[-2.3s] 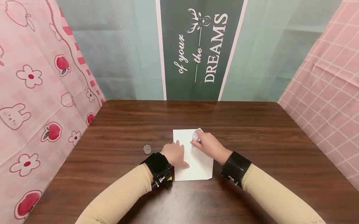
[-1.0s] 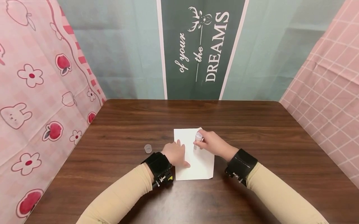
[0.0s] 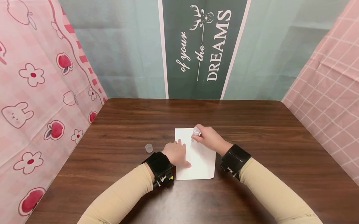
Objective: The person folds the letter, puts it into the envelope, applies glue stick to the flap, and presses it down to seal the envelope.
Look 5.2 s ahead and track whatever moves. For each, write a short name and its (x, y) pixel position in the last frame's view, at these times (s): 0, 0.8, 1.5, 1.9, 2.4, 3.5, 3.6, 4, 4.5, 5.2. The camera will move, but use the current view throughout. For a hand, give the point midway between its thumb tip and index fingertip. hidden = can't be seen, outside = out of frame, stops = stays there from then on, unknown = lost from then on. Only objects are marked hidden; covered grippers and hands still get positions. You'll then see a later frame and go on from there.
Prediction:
white glue stick: (195, 133) (204, 137) (196, 136) (192, 137) (169, 129) (138, 136) (138, 137) (139, 141) stops
left hand: (191, 157) (196, 149) (201, 137) (196, 137) (172, 128) (141, 136) (140, 137) (140, 140) (142, 142) (167, 143)
right hand: (197, 137) (209, 139) (203, 141) (202, 144) (203, 146) (203, 147) (204, 147) (204, 147) (204, 147) (217, 140)

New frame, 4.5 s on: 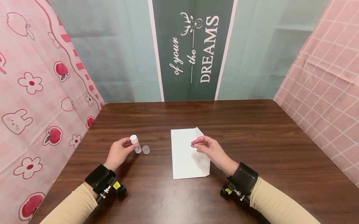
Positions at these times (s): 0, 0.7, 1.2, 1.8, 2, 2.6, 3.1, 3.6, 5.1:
left hand: (138, 144) (161, 143) (185, 159) (189, 158) (191, 159) stops
right hand: (198, 146) (210, 138) (213, 139) (215, 142) (214, 145) (202, 152) (199, 158) (199, 158) (206, 176)

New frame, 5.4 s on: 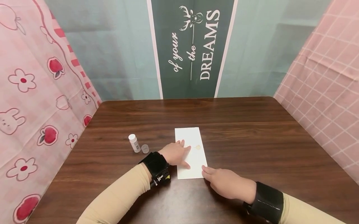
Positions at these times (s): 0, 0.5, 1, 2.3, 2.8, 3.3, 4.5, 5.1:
left hand: (193, 159) (193, 159) (192, 159) (185, 148) (172, 140) (155, 134) (137, 142) (138, 140)
right hand: (210, 180) (202, 160) (198, 145) (192, 142) (194, 149) (196, 152) (195, 155) (196, 155)

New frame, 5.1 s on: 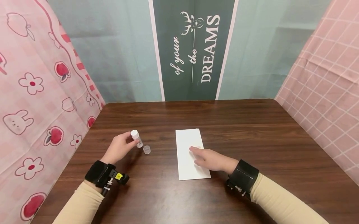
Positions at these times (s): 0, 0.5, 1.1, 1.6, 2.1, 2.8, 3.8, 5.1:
white glue stick: (137, 139) (154, 134) (174, 136) (186, 134) stops
left hand: (140, 141) (158, 136) (180, 139) (190, 134) stops
right hand: (196, 156) (197, 157) (197, 153) (198, 138) (197, 139) (197, 140) (197, 140) (196, 144)

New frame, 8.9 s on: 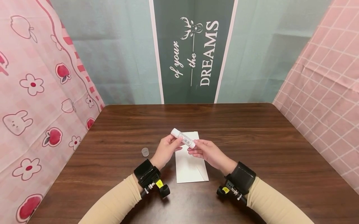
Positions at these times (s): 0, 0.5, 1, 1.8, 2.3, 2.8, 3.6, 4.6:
clear plastic glue cap: (145, 152) (145, 152) (145, 152) (145, 152) (145, 151) (145, 151) (159, 144) (170, 140)
left hand: (187, 138) (186, 139) (186, 139) (186, 138) (162, 143) (149, 152) (163, 144) (174, 142)

